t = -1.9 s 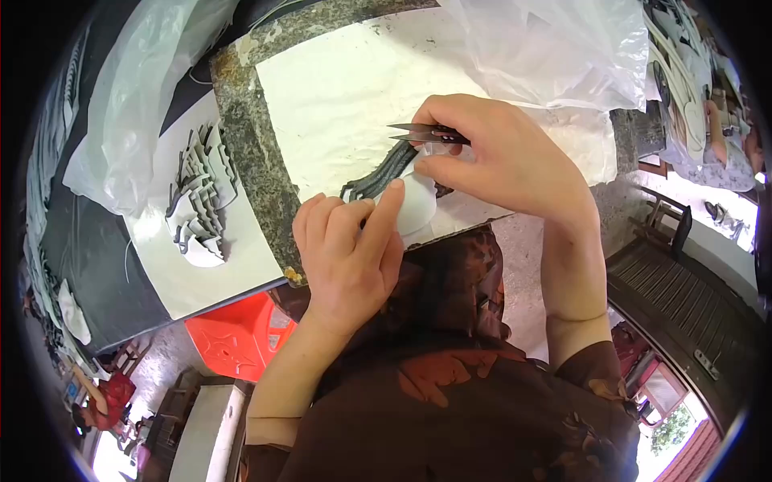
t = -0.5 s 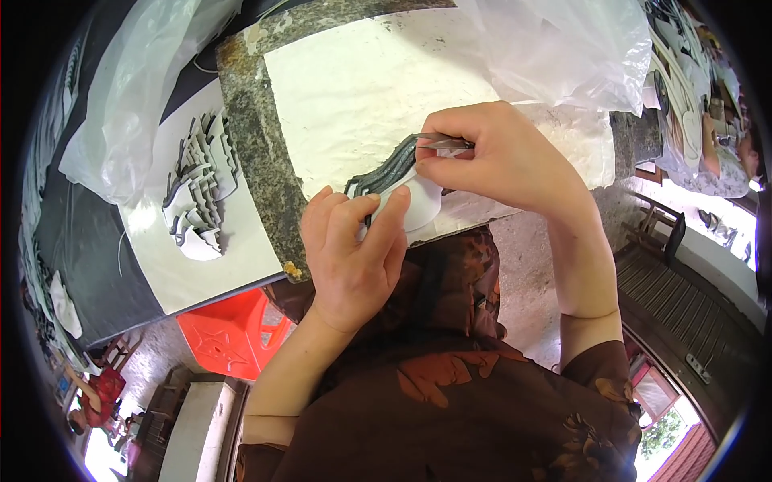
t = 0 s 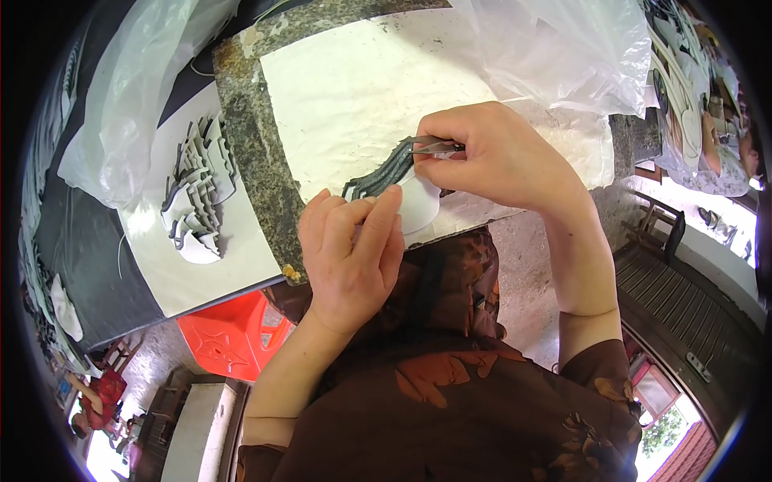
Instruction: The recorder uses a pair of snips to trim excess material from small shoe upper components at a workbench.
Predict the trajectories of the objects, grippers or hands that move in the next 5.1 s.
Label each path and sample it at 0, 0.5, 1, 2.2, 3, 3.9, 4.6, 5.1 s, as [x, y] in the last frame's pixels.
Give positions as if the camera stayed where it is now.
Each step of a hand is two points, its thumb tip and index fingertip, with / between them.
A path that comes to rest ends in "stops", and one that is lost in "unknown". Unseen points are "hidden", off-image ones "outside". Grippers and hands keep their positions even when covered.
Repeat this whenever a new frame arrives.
black metal thread snips: [435, 146] [433, 132] [440, 116] [480, 135] [503, 145] [507, 135] [443, 179] [444, 185]
pale shoe upper piece with dark trim: [410, 200] [411, 198] [413, 197] [407, 200] [419, 230] [407, 199] [383, 252] [399, 249]
long thin white tape strip: [408, 175] [412, 163] [419, 149] [461, 151] [558, 138] [554, 123] [540, 124] [554, 124]
left hand: [389, 218]/[395, 191] [388, 222]/[405, 185] [387, 222]/[416, 171] [398, 229]/[375, 180] [351, 230]/[380, 182] [340, 189]/[360, 177] [404, 198]/[407, 194] [416, 198]/[420, 192]
right hand: [430, 166]/[433, 157] [434, 149]/[436, 141] [439, 137]/[447, 137] [449, 171]/[450, 158] [454, 185]/[462, 170] [462, 149]/[465, 146] [458, 183]/[440, 160] [449, 188]/[439, 173]

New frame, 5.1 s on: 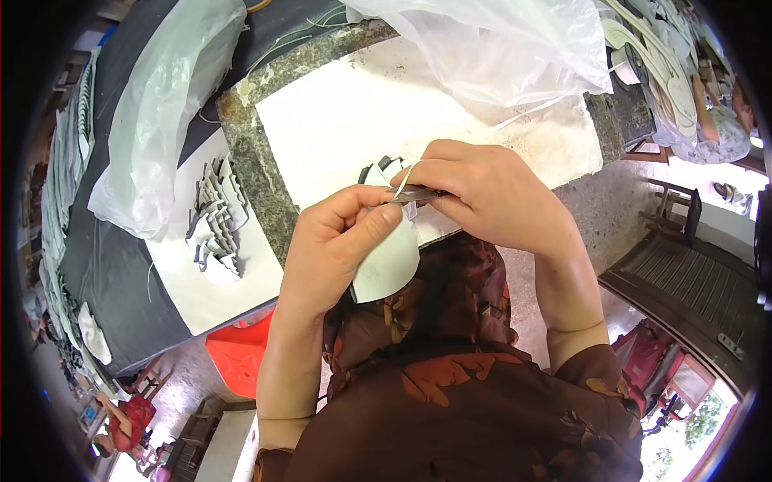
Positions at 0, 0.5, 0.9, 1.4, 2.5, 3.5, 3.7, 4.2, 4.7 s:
black metal thread snips: [420, 194] [398, 192] [411, 184] [430, 172] [433, 154] [443, 181] [455, 162] [459, 175] [437, 197]
pale shoe upper piece with dark trim: [386, 255] [390, 253] [388, 254] [389, 257] [378, 247] [401, 259] [408, 244] [280, 262] [222, 268]
long thin white tape strip: [513, 119] [512, 120] [509, 118] [503, 118] [506, 121] [517, 132] [519, 128] [512, 138] [495, 146]
left hand: [394, 208]/[400, 203] [398, 205]/[403, 204] [398, 208]/[402, 200] [401, 222]/[399, 204] [380, 205]/[380, 200] [408, 220]/[399, 197] [331, 184]/[380, 194] [272, 268]/[271, 272] [243, 281]/[196, 235]
right hand: [424, 196]/[414, 184] [411, 194]/[397, 191] [409, 182]/[394, 185] [404, 200]/[404, 182] [406, 171]/[409, 177] [417, 203]/[425, 211] [422, 190]/[426, 198] [433, 189]/[430, 199] [413, 210]/[412, 217]

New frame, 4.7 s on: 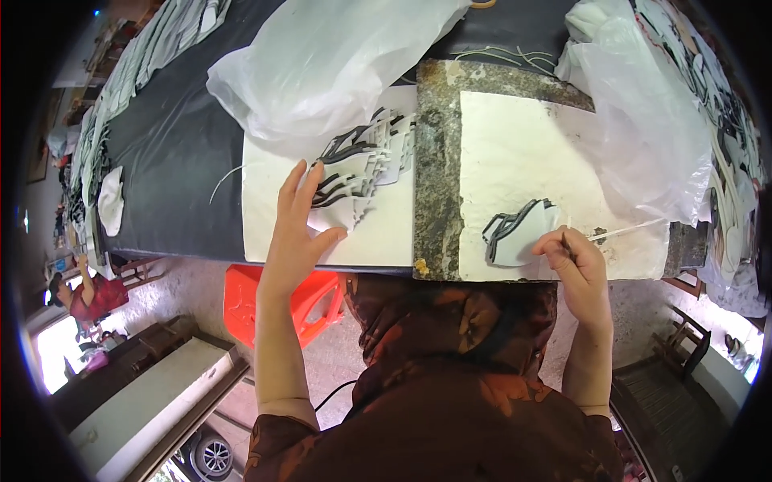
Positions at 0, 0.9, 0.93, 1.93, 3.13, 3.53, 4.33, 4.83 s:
black metal thread snips: [567, 247] [508, 320] [514, 313] [581, 282] [532, 235] [531, 232] [540, 233] [552, 226]
pale shoe upper piece with dark trim: [522, 236] [522, 236] [522, 236] [519, 242] [509, 248] [510, 249] [519, 247] [525, 246]
long thin white tape strip: [622, 230] [607, 262] [606, 262] [541, 289] [621, 223] [622, 224] [631, 217] [630, 216]
left hand: [339, 234]/[320, 166] [512, 281]/[513, 274] [508, 282]/[509, 276] [484, 267]/[516, 214] [481, 263]/[494, 247] [480, 262]/[494, 246] [484, 257]/[505, 236] [482, 262]/[513, 236]
right hand: [547, 248]/[538, 253] [503, 326]/[499, 308] [502, 325]/[499, 308] [551, 292]/[557, 287] [522, 235]/[528, 232] [523, 235]/[529, 232] [535, 235]/[541, 233] [549, 229]/[555, 228]

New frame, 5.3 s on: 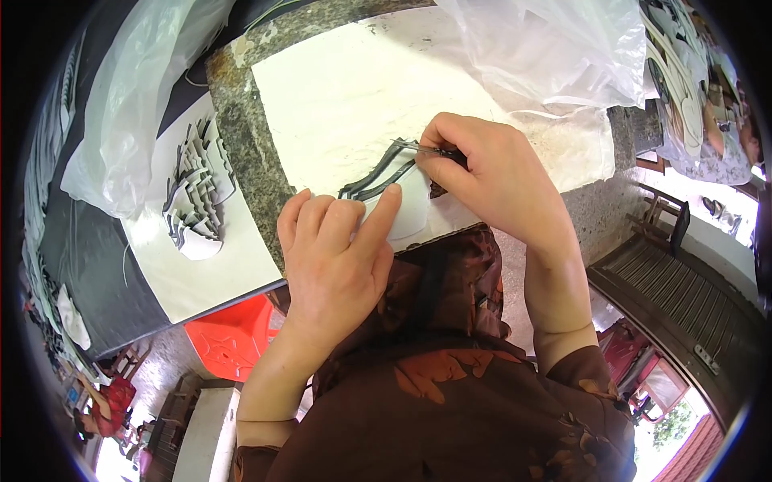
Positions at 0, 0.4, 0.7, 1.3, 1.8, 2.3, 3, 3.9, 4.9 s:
black metal thread snips: [440, 152] [440, 141] [441, 142] [466, 162] [473, 173] [459, 149] [452, 161] [426, 183] [405, 175]
pale shoe upper piece with dark trim: [404, 206] [407, 203] [409, 204] [400, 204] [397, 213] [406, 213] [398, 233] [373, 250] [381, 252]
long thin white tape strip: [543, 113] [543, 111] [547, 115] [443, 163] [545, 115] [548, 129] [555, 119] [546, 122] [559, 116]
left hand: [365, 238]/[395, 193] [366, 231]/[408, 182] [367, 229]/[412, 177] [385, 231]/[376, 185] [390, 229]/[380, 196] [394, 219]/[387, 191] [397, 228]/[386, 197] [388, 206]/[392, 193] [391, 207]/[400, 181]
right hand: [427, 157]/[439, 152] [432, 148]/[440, 145] [431, 150]/[443, 147] [436, 172]/[437, 155] [445, 197]/[433, 184] [430, 190]/[419, 172] [432, 212]/[423, 176] [449, 187]/[425, 168] [420, 178]/[399, 185]

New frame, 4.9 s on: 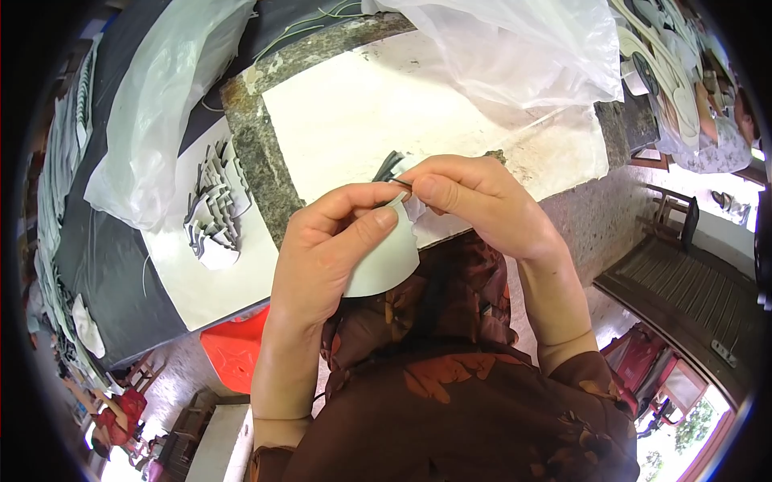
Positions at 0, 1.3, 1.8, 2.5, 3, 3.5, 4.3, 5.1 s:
black metal thread snips: [403, 184] [421, 276] [457, 229] [388, 216] [385, 210] [381, 213] [401, 186] [399, 181]
pale shoe upper piece with dark trim: [385, 254] [214, 265] stops
pale shoe upper piece with dark trim: [402, 170] [402, 170] [402, 170] [383, 241] [379, 239] [377, 237] [383, 220] [387, 218]
long thin white tape strip: [537, 119] [523, 170] [510, 152] [486, 138] [483, 139] [487, 140] [491, 136] [496, 131]
left hand: [391, 213]/[399, 191] [410, 227]/[407, 229] [392, 263]/[381, 246] [371, 259]/[376, 238] [373, 262]/[376, 239] [370, 261]/[374, 240] [371, 253]/[375, 233] [372, 241]/[373, 222]
right hand: [415, 186]/[399, 195] [437, 282]/[415, 261] [416, 242]/[419, 231] [381, 223]/[383, 211] [383, 216]/[385, 206] [384, 215]/[387, 206] [394, 196]/[406, 188] [394, 192]/[399, 182]

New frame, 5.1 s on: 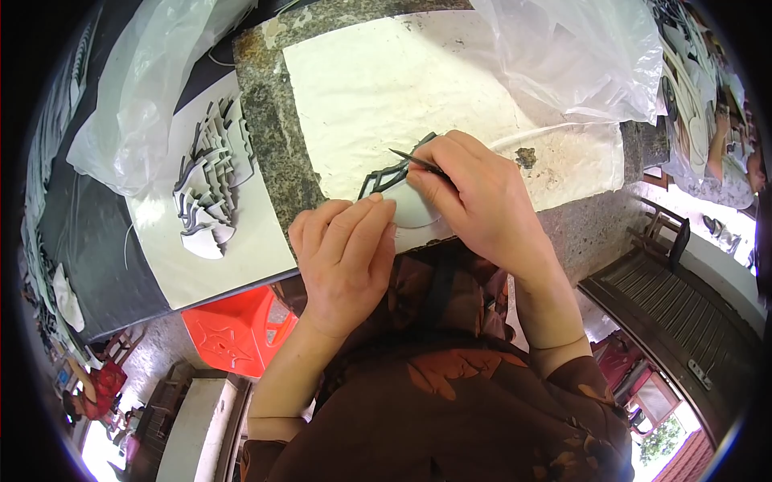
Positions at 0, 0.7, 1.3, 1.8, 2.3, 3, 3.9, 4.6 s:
black metal thread snips: [425, 165] [436, 154] [444, 132] [448, 124] [445, 131] [474, 143] [501, 165] [494, 159]
pale shoe upper piece with dark trim: [408, 204] [417, 201] [423, 195] [429, 194] [429, 195] [425, 201] [423, 250] [417, 254]
long thin white tape strip: [537, 129] [546, 119] [535, 107] [537, 110] [533, 118] [462, 159] [565, 141] [483, 177]
left hand: [384, 226]/[390, 206] [385, 225]/[396, 191] [383, 228]/[412, 180] [385, 228]/[422, 170] [386, 228]/[420, 169] [384, 227]/[398, 187] [443, 217]/[430, 208] [434, 218]/[430, 206]
right hand: [418, 176]/[425, 166] [428, 167]/[436, 157] [438, 143]/[451, 139] [442, 134]/[458, 133] [438, 140]/[456, 136] [454, 168]/[449, 153] [467, 201]/[459, 172] [459, 195]/[456, 174]

